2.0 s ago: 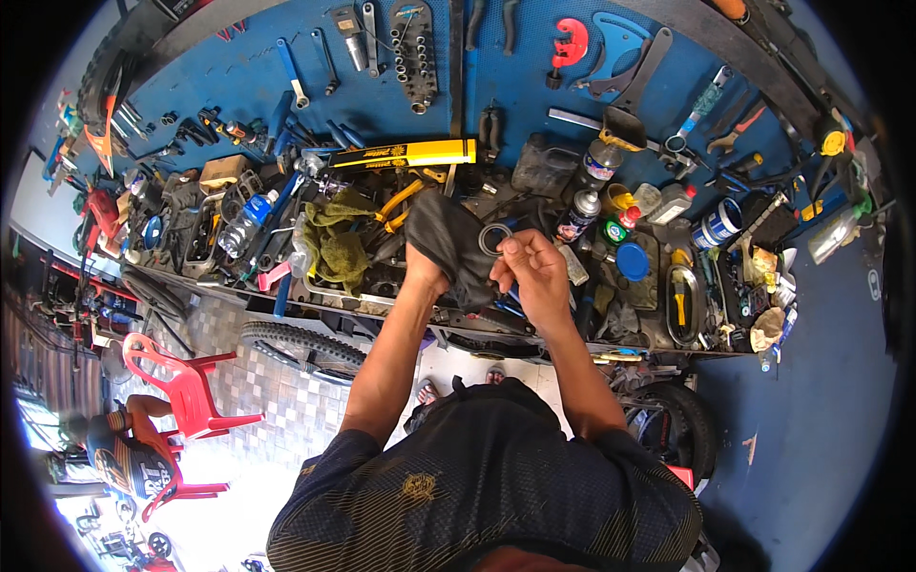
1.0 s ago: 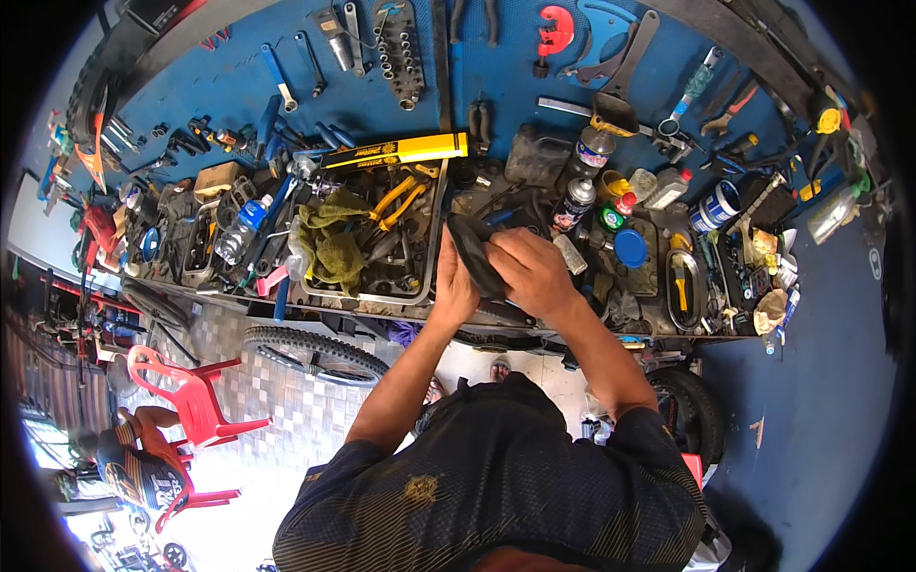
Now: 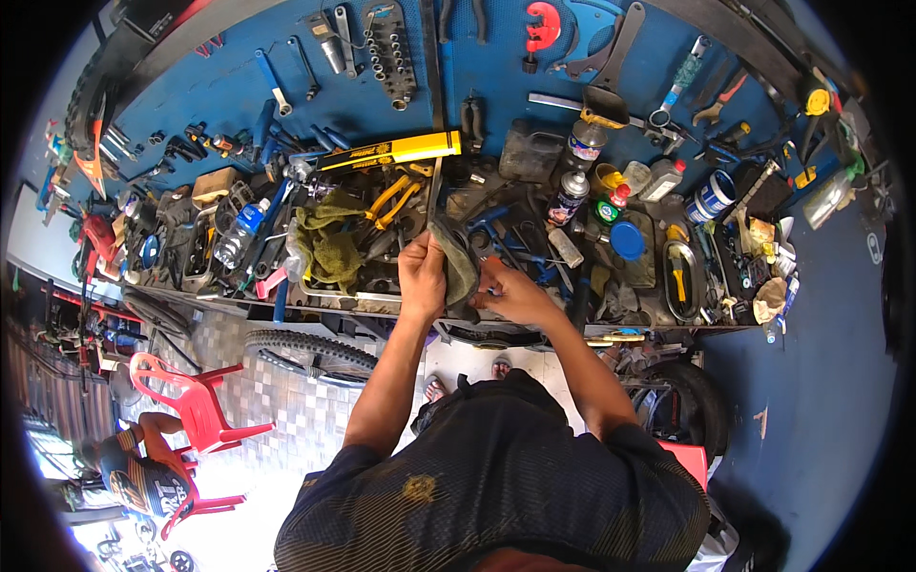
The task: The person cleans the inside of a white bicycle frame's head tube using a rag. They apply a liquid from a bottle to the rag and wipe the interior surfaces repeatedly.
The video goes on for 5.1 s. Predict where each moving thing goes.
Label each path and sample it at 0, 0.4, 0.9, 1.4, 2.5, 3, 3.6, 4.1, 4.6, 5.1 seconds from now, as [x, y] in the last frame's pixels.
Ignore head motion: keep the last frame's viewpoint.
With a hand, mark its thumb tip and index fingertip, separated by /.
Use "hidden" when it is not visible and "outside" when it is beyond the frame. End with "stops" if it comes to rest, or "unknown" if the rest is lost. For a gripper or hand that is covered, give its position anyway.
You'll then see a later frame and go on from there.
dark olive rag: [457, 267] [471, 293] [453, 281] [461, 278] [452, 291] [414, 297] [412, 335] [437, 323] [468, 340] [473, 354]
hammer with black and blue handle: [581, 293] [581, 293] [581, 293] hidden [580, 307] [597, 298] [457, 256] [464, 268] stops
metal headset bearing: hidden hidden [444, 260] hidden [480, 241] [480, 241] hidden hidden hidden hidden
thin metal headset ring: hidden hidden hidden hidden hidden hidden hidden hidden [529, 228] [608, 258]
left hand: [436, 231]/[457, 242] [463, 282]/[465, 281] [433, 257]/[449, 260] [441, 255]/[453, 256] [429, 271]/[440, 264] [386, 277]/[400, 270] [385, 312]/[398, 302] [412, 305]/[423, 295] [445, 324]/[455, 320] [448, 336]/[461, 331]
right hand: [474, 292]/[474, 263] [472, 275]/[477, 262] [495, 299]/[494, 250] [521, 268]/[522, 270] [562, 323]/[596, 287] [579, 322]/[609, 283] [454, 272]/[474, 249] [523, 233]/[530, 219] [528, 226]/[525, 223] [610, 259]/[605, 250]

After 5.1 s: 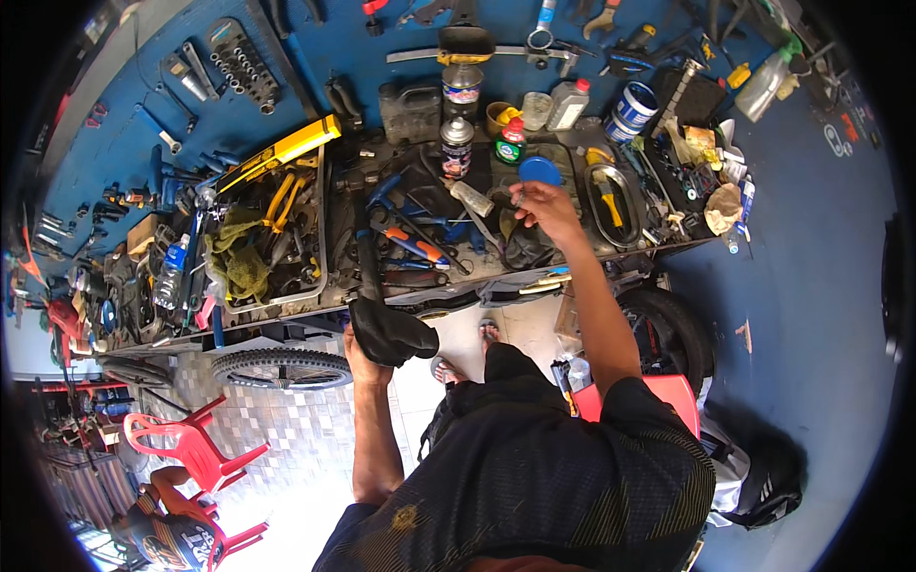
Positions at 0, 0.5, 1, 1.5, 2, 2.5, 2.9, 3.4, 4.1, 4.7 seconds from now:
dark olive rag: [391, 332] [464, 300] [473, 291] [496, 282] [532, 278] [538, 274] [522, 260] [530, 255] [476, 209] [535, 266]
thin metal headset ring: [517, 199] [563, 189] [560, 182] [557, 197] [552, 215] [545, 239] [535, 245] [543, 243] [554, 239] [538, 253]
left hand: [361, 320]/[372, 312] [440, 285]/[446, 277] [452, 278]/[459, 263] [508, 273]/[497, 250] [524, 253]/[536, 242] [523, 248]/[529, 238] [511, 241]/[515, 235] [532, 249]/[530, 225] [454, 211]/[468, 203] [529, 236]/[541, 243]
right hand: [518, 199]/[511, 191] [564, 186]/[570, 187] [562, 182]/[564, 175] [521, 265]/[527, 254] [536, 241]/[542, 233] [542, 238]/[541, 221] [538, 257]/[542, 243] [554, 261]/[546, 245] [557, 245]/[560, 236] [548, 258]/[548, 254]

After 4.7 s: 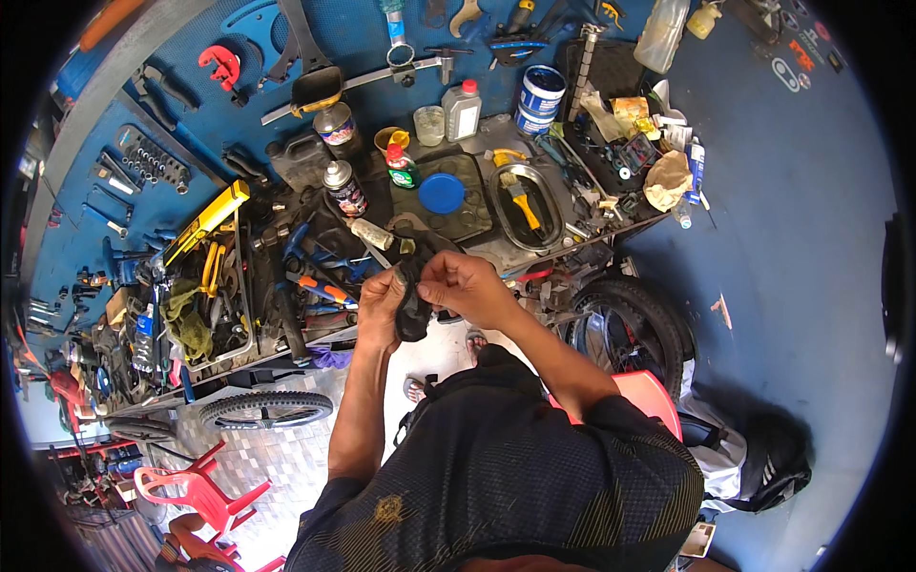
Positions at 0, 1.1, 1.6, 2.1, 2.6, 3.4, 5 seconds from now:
dark olive rag: [412, 300] [411, 294] [403, 308] [408, 297] [403, 322] [398, 312] [358, 570]
thin metal headset ring: [411, 287] hidden [414, 309] [409, 286] hidden hidden hidden
left hand: [398, 272]/[417, 275] [402, 284]/[405, 269] [378, 275]/[390, 278] [385, 277]/[396, 266] [381, 288]/[400, 299] [363, 290]/[377, 293] [346, 566]/[329, 566]
right hand: [420, 291]/[425, 285] [420, 280]/[417, 283] [426, 321]/[425, 308] [412, 285]/[412, 282] [404, 321]/[412, 316] [428, 301]/[428, 297] outside/[332, 565]

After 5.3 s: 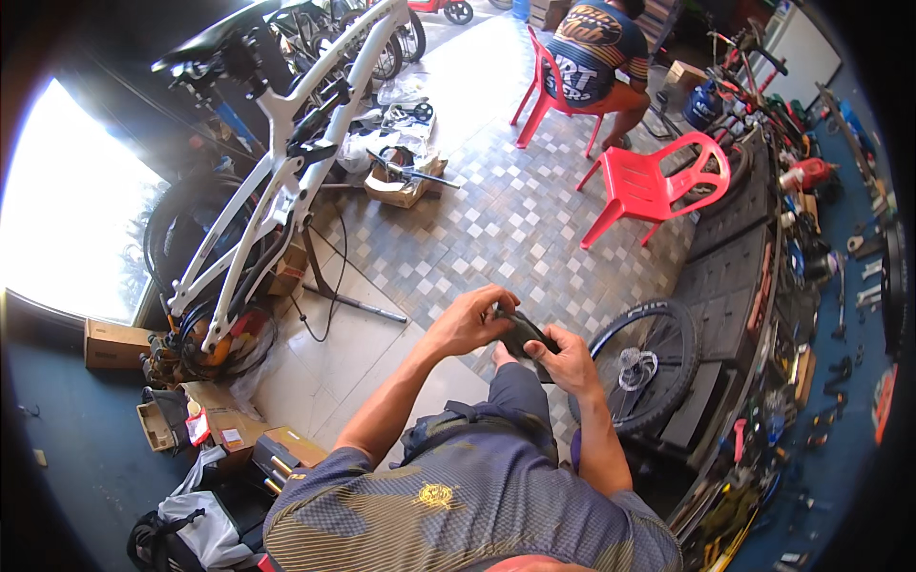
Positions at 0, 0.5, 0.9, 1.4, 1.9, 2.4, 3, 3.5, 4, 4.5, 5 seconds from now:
dark olive rag: [525, 340] [555, 171] [544, 71] [473, 7] [401, 3] [404, 2] outside [426, 4] outside [404, 5] outside
left hand: [508, 324]/[511, 310] [529, 154]/[525, 144] [486, 87]/[490, 97] [402, 3]/[393, 10] [372, 11]/[354, 20] [372, 9]/[356, 18] [352, 18]/[347, 31] stops
right hand: [526, 344]/[538, 349] [565, 181]/[565, 182] [558, 53]/[541, 57] [472, 16]/[461, 8] [408, 10]/[399, 5] [401, 1]/[396, 8] outside outside outside [403, 5]/[399, 2] outside

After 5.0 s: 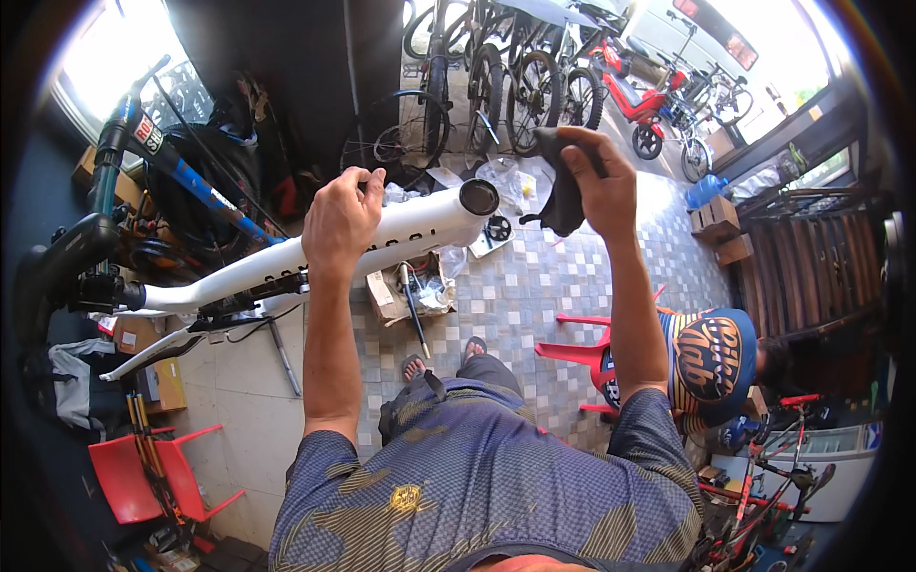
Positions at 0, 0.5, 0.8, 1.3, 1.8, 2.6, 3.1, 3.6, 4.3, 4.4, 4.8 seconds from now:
dark olive rag: [561, 186] [522, 235] [518, 239] [508, 190] [479, 158] [507, 287] [486, 307] [500, 315] [485, 476] [482, 520] outside
left hand: [382, 170]/[367, 180] [383, 173]/[368, 184] [381, 174]/[366, 185] [381, 176]/[364, 183] [375, 181]/[354, 187] [374, 182]/[356, 166] [493, 288]/[490, 274] [488, 273]/[490, 269] [475, 449]/[488, 436] [490, 487]/[500, 479] outside/[439, 567]
right hand: [560, 153]/[558, 137] [499, 213]/[490, 198] [487, 216]/[489, 205] [505, 220]/[499, 212] [497, 181]/[482, 176] [527, 259]/[529, 248] [522, 283]/[510, 276] [547, 306]/[533, 314] [514, 538]/[515, 536] outside outside

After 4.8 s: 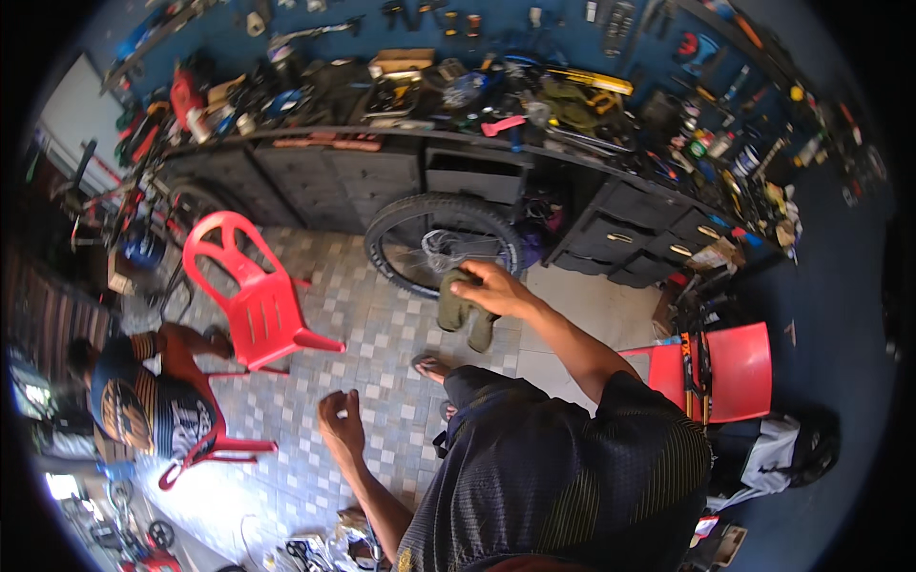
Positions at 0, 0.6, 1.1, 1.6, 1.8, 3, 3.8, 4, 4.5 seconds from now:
dark olive rag: [464, 306] [622, 142] [613, 186] hidden hidden hidden hidden hidden hidden
yellow-green cloth with dark backing: hidden [715, 172] [700, 181] [534, 257] [503, 444] outside outside outside outside
left hand: [352, 394]/[343, 396] [480, 287]/[465, 280] [516, 287]/[497, 281] [509, 269]/[478, 226] [443, 413]/[425, 396] outside outside stops
right hand: [451, 287]/[452, 276] [644, 133]/[647, 130] [708, 175]/[712, 175] [524, 267]/[512, 273] [453, 387]/[416, 387] outside outside outside outside

